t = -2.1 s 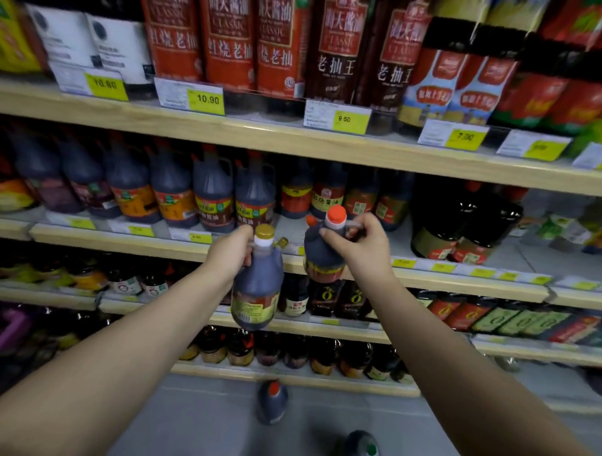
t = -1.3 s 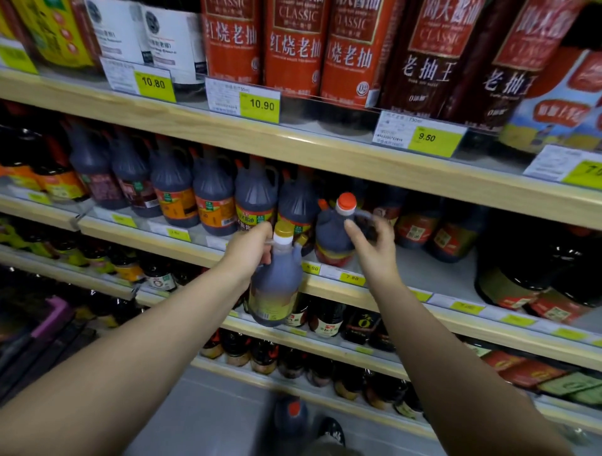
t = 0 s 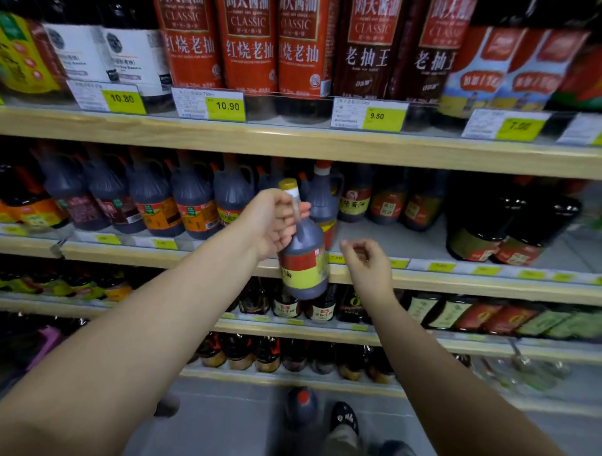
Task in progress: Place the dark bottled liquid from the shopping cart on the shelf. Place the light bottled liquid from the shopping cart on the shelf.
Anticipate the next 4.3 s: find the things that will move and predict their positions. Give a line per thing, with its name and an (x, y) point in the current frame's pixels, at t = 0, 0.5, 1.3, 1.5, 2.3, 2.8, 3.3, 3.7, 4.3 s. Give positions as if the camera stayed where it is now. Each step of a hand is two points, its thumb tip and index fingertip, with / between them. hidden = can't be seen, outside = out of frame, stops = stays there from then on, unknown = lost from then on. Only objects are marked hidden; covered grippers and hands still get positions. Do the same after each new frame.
dark soy sauce jug with yellow cap: (302, 246) (354, 264) (367, 217) (359, 209) (360, 214) (360, 210) stops
left hand: (294, 201)/(314, 208) (361, 208)/(374, 229) (314, 264)/(304, 254) (313, 259)/(300, 250) (322, 235)/(293, 213) (326, 227)/(297, 209) (310, 253)/(284, 228) (222, 342)/(187, 305) outside
right hand: (342, 242)/(345, 249) (324, 286)/(380, 262) (361, 247)/(390, 212) (351, 239)/(379, 207) (344, 240)/(382, 216) (353, 235)/(380, 212) (327, 254)/(364, 223) (242, 328)/(250, 276) outside

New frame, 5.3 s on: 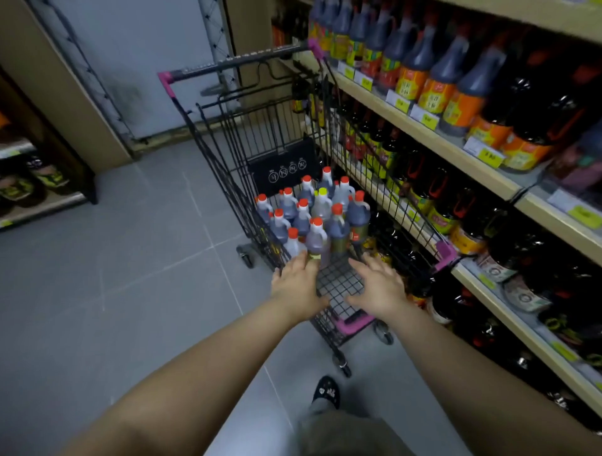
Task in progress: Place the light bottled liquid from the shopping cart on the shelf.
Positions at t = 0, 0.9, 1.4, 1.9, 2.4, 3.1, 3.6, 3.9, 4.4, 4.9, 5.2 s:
dark soy sauce jug with red cap and red-gold label: (357, 216) (357, 216) (357, 216) (383, 221) (444, 268) outside hidden hidden hidden hidden hidden
dark soy sauce jug with red cap and red-gold label: (338, 230) (338, 230) (337, 228) (362, 209) (424, 241) outside outside outside outside outside outside
left hand: (328, 297)/(317, 254) (344, 223)/(342, 221) (341, 223)/(341, 218) (371, 191)/(369, 191) (441, 219)/(434, 215) outside outside unknown
right hand: (343, 295)/(350, 254) (366, 214)/(373, 210) (362, 213)/(369, 214) (392, 216)/(394, 221) (471, 281)/(465, 294) outside unknown

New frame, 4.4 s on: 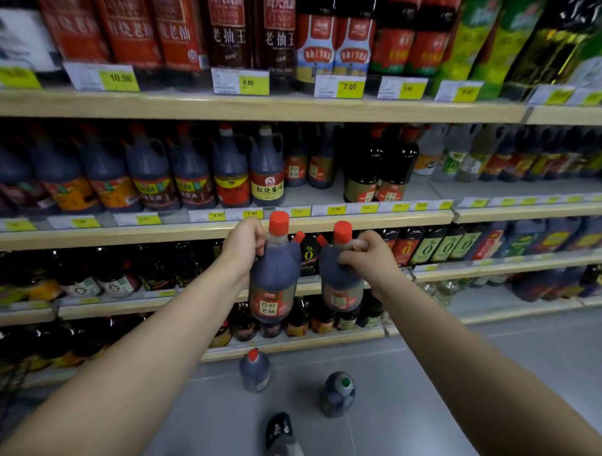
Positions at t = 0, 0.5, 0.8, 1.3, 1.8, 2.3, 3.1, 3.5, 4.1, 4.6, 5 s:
dark soy sauce jug with red cap and red-gold label: (341, 271) (320, 175) (319, 152) (320, 151) (312, 158) (314, 158) (331, 138) (331, 138) (331, 138) (326, 146) (318, 153)
dark soy sauce jug with red cap and red-gold label: (275, 273) (268, 224) (274, 219) (285, 208) (285, 203) (293, 190) (345, 179) (353, 170) (339, 168) stops
left hand: (260, 232)/(259, 241) (254, 196)/(253, 200) (256, 195)/(256, 201) (263, 190)/(266, 197) (262, 188)/(266, 194) (278, 170)/(288, 176) (345, 156)/(352, 166) (300, 193)/(309, 194) (293, 225)/(284, 199) (300, 199)/(284, 182) (299, 206)/(310, 167)
right hand: (339, 257)/(357, 250) (320, 185)/(338, 181) (313, 162)/(331, 157) (304, 169)/(314, 161) (314, 154)/(310, 160) (319, 166)/(317, 170) (321, 211)/(357, 183) (341, 199)/(367, 170) (327, 193)/(352, 169) (328, 191)/(355, 168) (333, 203)/(339, 168)

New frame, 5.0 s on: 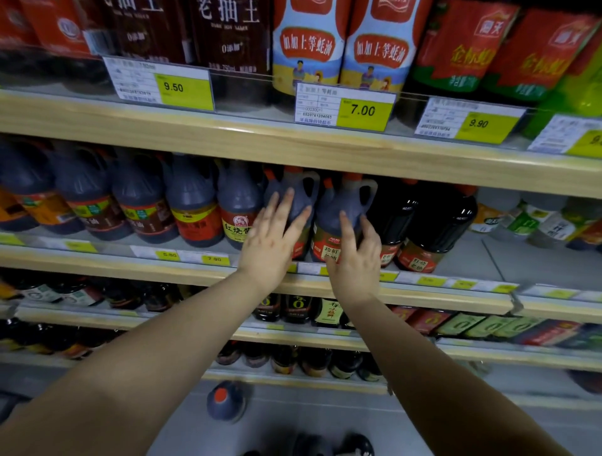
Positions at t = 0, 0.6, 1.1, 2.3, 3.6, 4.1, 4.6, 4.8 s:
left hand: (280, 257)/(301, 208) (285, 259)/(300, 210) (201, 350)/(187, 297) unknown
right hand: (330, 261)/(344, 215) (328, 254)/(343, 211) (253, 328)/(258, 264) outside outside outside outside outside

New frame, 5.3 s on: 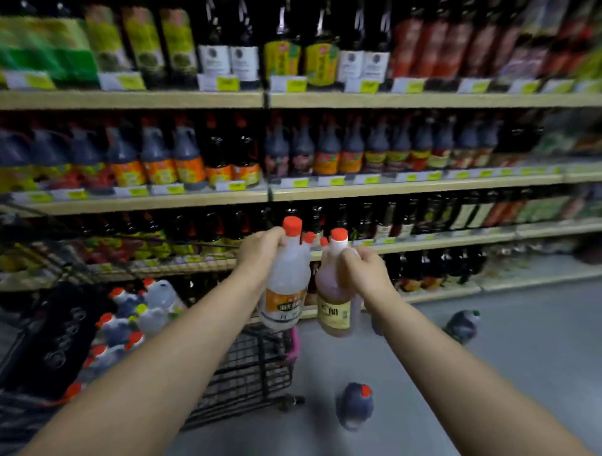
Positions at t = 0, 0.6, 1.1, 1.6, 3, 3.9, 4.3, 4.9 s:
pale amber vinegar jug with cream label: (338, 285) outside outside outside outside outside outside outside
clear white vinegar jug with orange label: (286, 277) (508, 274) (560, 235) (582, 200) (538, 162) (541, 160) (561, 147) (581, 143)
left hand: (284, 237)/(277, 247) (523, 235)/(524, 240) (575, 205)/(579, 205) (597, 173)/(596, 172) (534, 136)/(545, 136) (538, 139)/(547, 138) (563, 129)/(571, 132) (600, 122)/(598, 127)
right hand: (344, 254)/(346, 264) (586, 270)/(601, 281) outside outside (571, 127)/(582, 128) (546, 131)/(547, 135) (552, 138)/(546, 141) (566, 161)/(582, 150)

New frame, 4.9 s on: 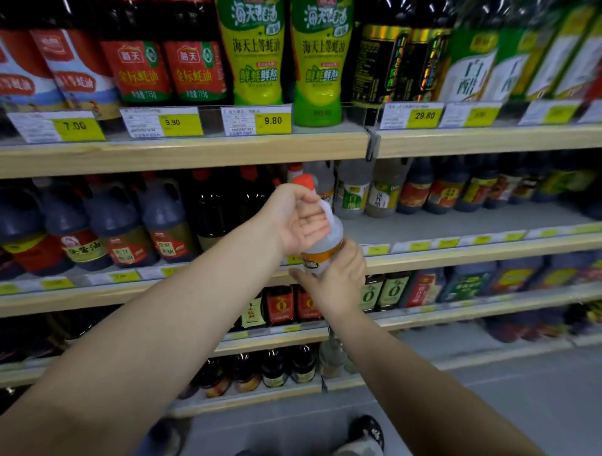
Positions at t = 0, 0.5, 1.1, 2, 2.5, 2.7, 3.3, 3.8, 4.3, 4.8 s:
pale amber vinegar jug with cream label: (293, 177) (293, 177) (293, 177) (304, 204) (296, 208) (293, 209) (293, 209) hidden hidden hidden
clear white vinegar jug with orange label: (321, 235) (346, 214) (343, 203) (336, 208) (334, 205) (331, 204) (331, 204) hidden hidden hidden
left hand: (317, 202)/(331, 209) (313, 227)/(328, 233) (303, 264)/(289, 251) (304, 245)/(302, 205) (310, 246)/(302, 202) (308, 262)/(302, 218) (149, 427)/(111, 387) outside unknown
right hand: (292, 270)/(341, 243) (337, 248)/(370, 215) (332, 229)/(353, 197) (334, 234)/(345, 199) (331, 229)/(344, 194) (326, 250)/(342, 208) (218, 389)/(193, 330) outside outside outside

